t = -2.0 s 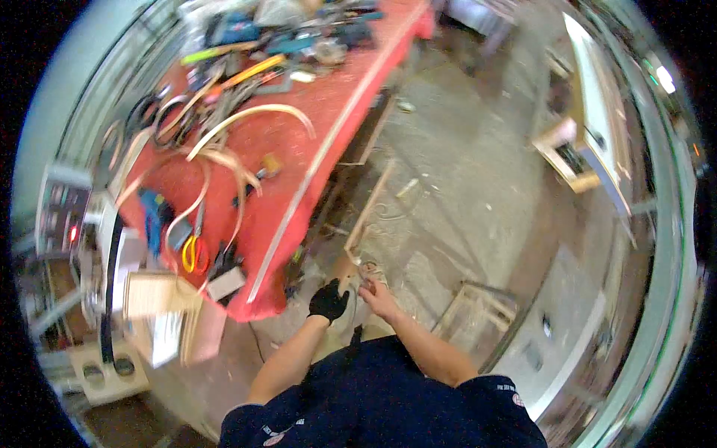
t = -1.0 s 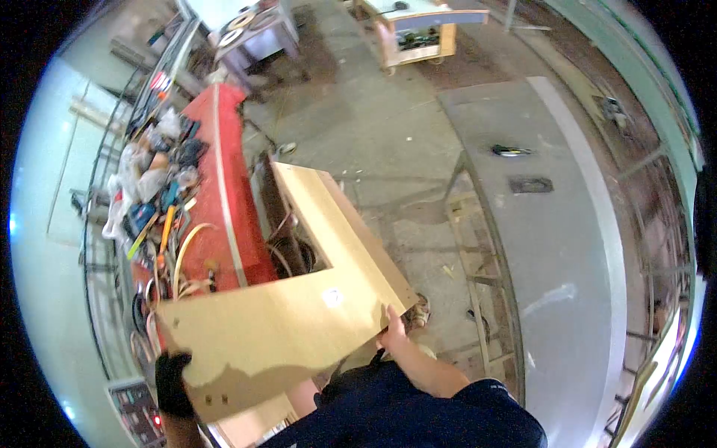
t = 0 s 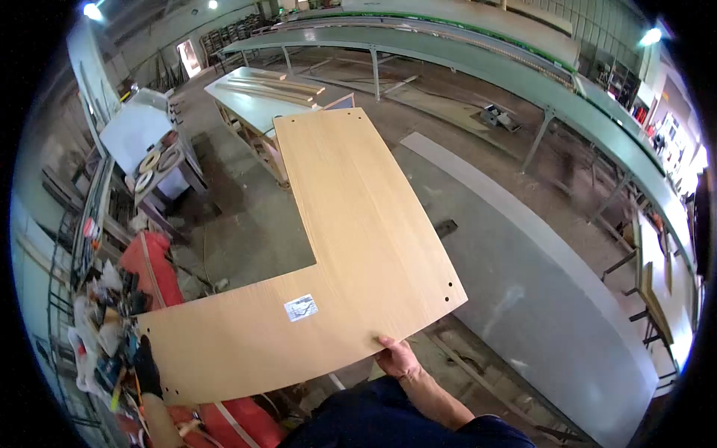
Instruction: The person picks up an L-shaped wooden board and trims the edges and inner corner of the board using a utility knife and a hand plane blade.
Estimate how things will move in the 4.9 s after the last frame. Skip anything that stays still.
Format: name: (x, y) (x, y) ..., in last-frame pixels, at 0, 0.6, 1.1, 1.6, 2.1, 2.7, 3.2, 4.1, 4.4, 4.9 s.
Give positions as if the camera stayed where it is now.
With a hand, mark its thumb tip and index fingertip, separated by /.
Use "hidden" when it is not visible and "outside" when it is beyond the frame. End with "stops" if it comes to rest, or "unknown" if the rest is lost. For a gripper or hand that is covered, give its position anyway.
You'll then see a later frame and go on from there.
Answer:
L-shaped wooden board: (364, 280) (331, 178) (336, 173) (367, 194) (374, 186) (392, 200) (401, 200) (401, 200) (398, 212) (401, 237)
black utility knife: (410, 216) (410, 216) (410, 216) (410, 216) (410, 216) (410, 216) (460, 232) (312, 136) (310, 145) (294, 168)
left hand: (146, 342)/(149, 341) (146, 151)/(144, 164) (237, 129)/(238, 123) (285, 145)/(279, 152) (300, 144)/(297, 150) (307, 155)/(303, 164) (275, 159)/(278, 158) (311, 133)/(311, 138) (305, 143)/(307, 147) (288, 164)/(296, 168)
right hand: (381, 339)/(375, 324) (307, 234)/(293, 236) (310, 211)/(305, 212) (340, 210)/(333, 217) (349, 209)/(342, 212) (379, 229)/(385, 242) (454, 240)/(458, 249) (289, 172)/(292, 180) (289, 182)/(289, 187) (281, 211)/(283, 218)

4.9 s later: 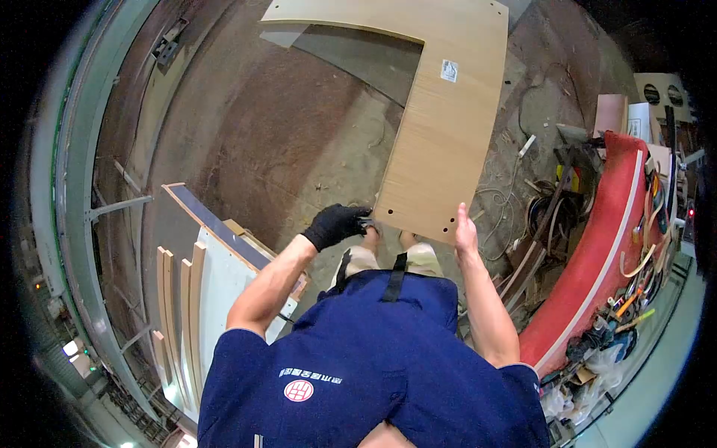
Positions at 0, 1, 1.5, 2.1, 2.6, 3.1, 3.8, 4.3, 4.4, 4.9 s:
L-shaped wooden board: (454, 39) (456, 46) (456, 52) (456, 53) (458, 53) (459, 44) (443, 32) (441, 33) (444, 34) (406, 1)
black utility knife: (361, 222) (350, 211) (343, 214) (337, 213) (351, 210) (387, 214) (270, 117) (223, 21) (224, 17) outside
left hand: (366, 231)/(369, 211) (345, 222)/(344, 214) (364, 236)/(363, 226) (354, 224)/(355, 219) (345, 214)/(340, 209) (379, 224)/(385, 214) (286, 119)/(288, 126) (248, 28)/(257, 37) (254, 25)/(261, 35) (264, 11)/(263, 22)
right hand: (463, 205)/(452, 210) (457, 225)/(448, 222) (456, 226)/(447, 221) (455, 224)/(442, 219) (458, 224)/(442, 222) (459, 225)/(444, 221) (467, 223)/(459, 220) (424, 132)/(446, 145) (419, 119)/(441, 130) (353, 6)/(367, 4)

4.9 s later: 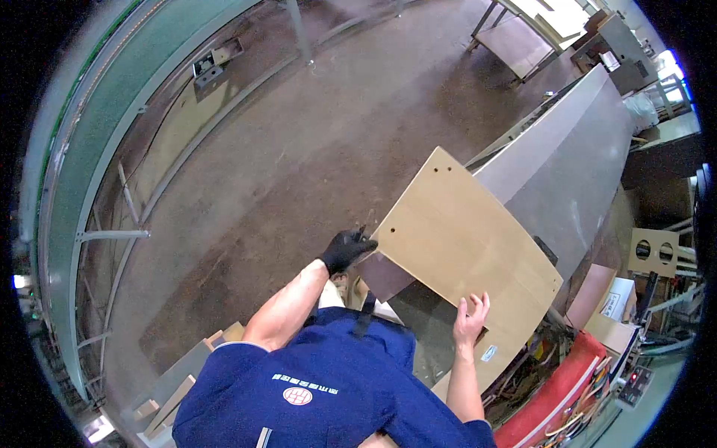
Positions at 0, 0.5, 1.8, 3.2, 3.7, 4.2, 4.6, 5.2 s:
L-shaped wooden board: (499, 274) (484, 248) stops
black utility knife: (361, 232) (352, 219) (359, 238) (363, 242) (351, 226) (368, 234) (342, 236) (353, 232)
left hand: (376, 244)/(367, 246) (361, 222)/(369, 227) (366, 246)/(359, 236) (357, 245)/(353, 241) (358, 234)/(358, 229) (373, 238)/(370, 222) (347, 245)/(345, 236) (349, 242)/(345, 229)
right hand: (463, 302)/(473, 298) (422, 224)/(441, 202) (419, 221)/(437, 200) stops

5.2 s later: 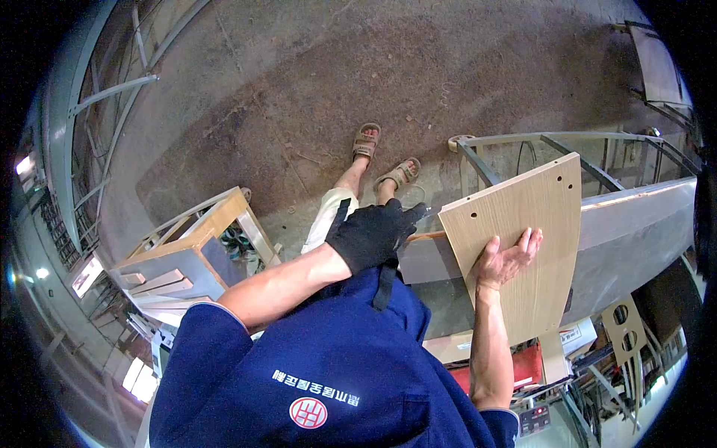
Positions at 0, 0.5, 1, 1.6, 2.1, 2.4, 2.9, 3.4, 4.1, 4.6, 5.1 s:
L-shaped wooden board: (532, 282) (532, 282) (532, 282) (532, 282) (523, 327) (503, 312) (503, 294) (510, 282) (510, 282) (510, 282) (517, 262)
black utility knife: (417, 216) (421, 216) (420, 216) (431, 197) (419, 199) (371, 216) (410, 181) (494, 198) (585, 240) (596, 257) (596, 257)
dark slotted hand plane blade: (569, 299) (569, 299) (569, 299) (569, 299) (569, 299) (568, 299) (592, 314) (508, 336) (473, 344) (503, 326) (385, 230)
left hand: (406, 231)/(407, 203) (404, 230)/(410, 207) (409, 231)/(415, 207) (436, 215)/(435, 207) (431, 226)/(430, 222) (383, 235)/(384, 230) (430, 205)/(425, 195) (505, 231)/(511, 205) (585, 271)/(596, 265) (493, 337)/(499, 321) (388, 244)/(390, 242)
right hand: (495, 236)/(531, 229) (495, 236)/(531, 229) (496, 235)/(531, 228) (499, 238)/(531, 229) (558, 282)/(574, 282) (562, 305)/(576, 299) (588, 314)/(591, 318) (517, 334)/(520, 331) (484, 341)/(477, 337) (513, 337)/(507, 329) (566, 254)/(587, 250)

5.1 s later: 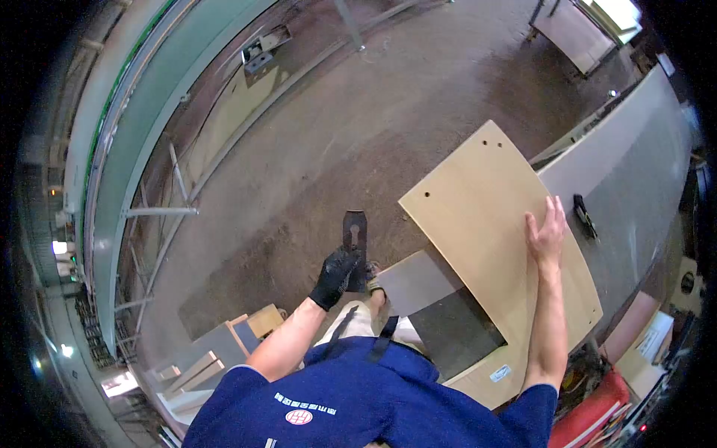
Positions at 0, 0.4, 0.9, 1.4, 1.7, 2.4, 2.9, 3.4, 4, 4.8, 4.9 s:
L-shaped wooden board: (521, 274) (508, 276) (470, 281) stops
dark slotted hand plane blade: (355, 249) (332, 260) (338, 271) (335, 264) (337, 264) (337, 265) (337, 264) (338, 263) (326, 264) (357, 261) (357, 260)
left hand: (357, 255)/(364, 260) (337, 267)/(341, 269) (342, 275)/(346, 275) (342, 267)/(347, 263) (345, 268)/(348, 266) (345, 267)/(350, 266) (344, 267)/(349, 266) (347, 266)/(349, 265) (335, 265)/(335, 263) (367, 264)/(355, 258) (366, 262)/(355, 257)
right hand: (531, 215)/(551, 200) (494, 211)/(521, 191) (461, 220)/(477, 193) (439, 215)/(453, 184) stops

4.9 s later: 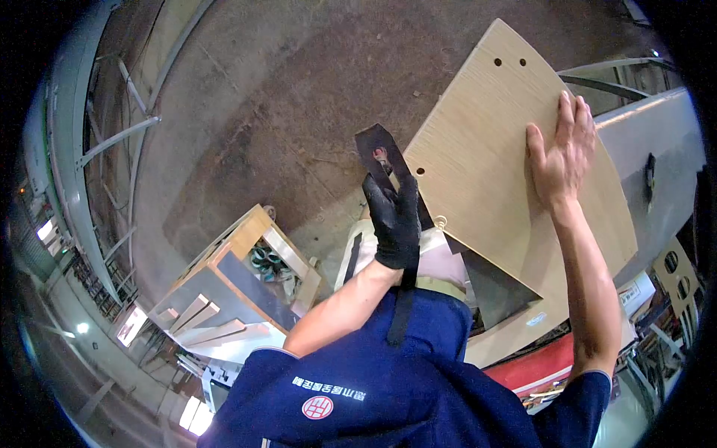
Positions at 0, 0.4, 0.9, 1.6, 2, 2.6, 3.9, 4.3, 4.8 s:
L-shaped wooden board: (529, 215) (526, 230) (508, 238) (500, 222) (492, 225) (485, 226) (512, 263) (485, 255) (486, 260)
dark slotted hand plane blade: (393, 177) (341, 210) (290, 253) (321, 279) (327, 273) (366, 268) (415, 291) (381, 295) (399, 300)
left hand: (409, 181)/(388, 171) (350, 211)/(338, 201) (290, 248)/(285, 231) (304, 276)/(318, 275) (324, 261)/(327, 262) (363, 258)/(353, 248) (408, 281)/(415, 270) (373, 288)/(376, 277) (388, 294)/(396, 283)
right hand: (532, 127)/(567, 93) (551, 190)/(587, 158) (549, 282)/(578, 280) (549, 266)/(581, 257) (534, 193)/(552, 167) (531, 190)/(551, 166) (550, 231)/(580, 212) (545, 267)/(572, 249) (542, 272)/(574, 252)

